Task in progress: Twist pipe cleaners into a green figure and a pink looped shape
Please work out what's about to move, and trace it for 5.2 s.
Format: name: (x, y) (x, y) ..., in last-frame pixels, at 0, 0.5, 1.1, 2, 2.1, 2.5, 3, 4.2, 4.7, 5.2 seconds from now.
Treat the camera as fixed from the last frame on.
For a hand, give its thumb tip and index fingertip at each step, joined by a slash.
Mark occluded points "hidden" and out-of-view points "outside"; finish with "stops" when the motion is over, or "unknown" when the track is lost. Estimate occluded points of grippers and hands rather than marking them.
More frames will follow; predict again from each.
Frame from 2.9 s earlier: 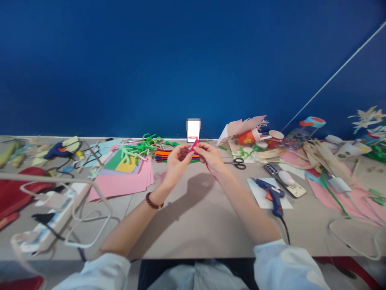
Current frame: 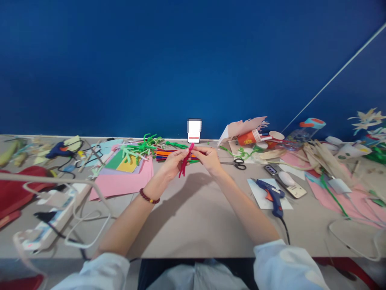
pink pipe cleaner bunch: (186, 159) (185, 159) (185, 158) (189, 161) (189, 156) (192, 149) (189, 154) (188, 160) stops

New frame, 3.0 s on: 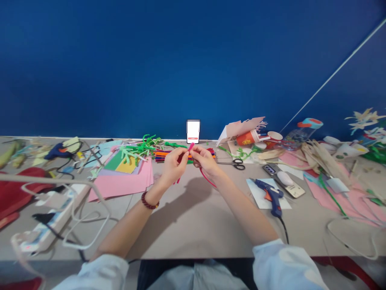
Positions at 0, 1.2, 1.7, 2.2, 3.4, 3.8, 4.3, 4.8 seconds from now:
pink pipe cleaner bunch: (188, 154) (187, 160) (185, 160) (186, 161) (187, 159) (187, 159) (185, 161) (184, 161)

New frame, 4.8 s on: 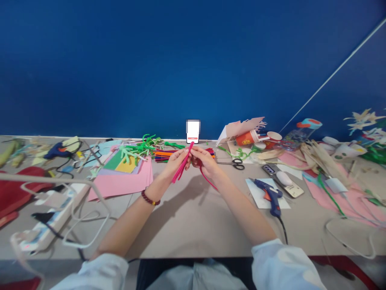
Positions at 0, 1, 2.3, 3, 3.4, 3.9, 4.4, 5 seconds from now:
pink pipe cleaner bunch: (184, 161) (190, 149) (185, 161) (190, 162) (185, 160) (184, 159) (185, 152) (189, 150)
left hand: (191, 150)/(190, 157) (186, 154)/(188, 152) (189, 153)/(192, 154) (189, 151)/(190, 153) (189, 150)/(188, 153) (190, 151)/(188, 154) (188, 150)/(188, 149) (185, 157)/(186, 154)
right hand: (191, 152)/(190, 153) (191, 151)/(191, 152) (190, 151)/(190, 151) (192, 149)/(191, 150) (192, 151)/(190, 150) (193, 149)/(191, 150) (198, 147)/(196, 145) (195, 152)/(192, 152)

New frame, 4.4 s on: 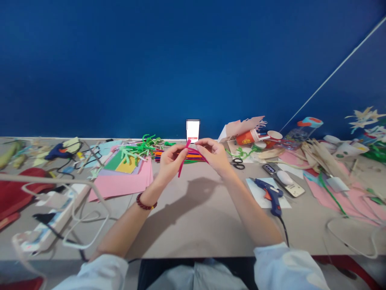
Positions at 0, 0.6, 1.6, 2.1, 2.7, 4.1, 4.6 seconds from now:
pink pipe cleaner bunch: (185, 151) (189, 150) (191, 158) (194, 162) stops
left hand: (188, 150)/(188, 149) (184, 157)/(186, 154) (190, 164)/(192, 163) (190, 165)/(193, 164) (191, 166)/(193, 168) stops
right hand: (198, 147)/(196, 145) (194, 152)/(192, 152) (198, 161)/(199, 161) (198, 163)/(199, 166) (198, 164)/(199, 165) (194, 166)/(194, 169) (195, 166)/(196, 170)

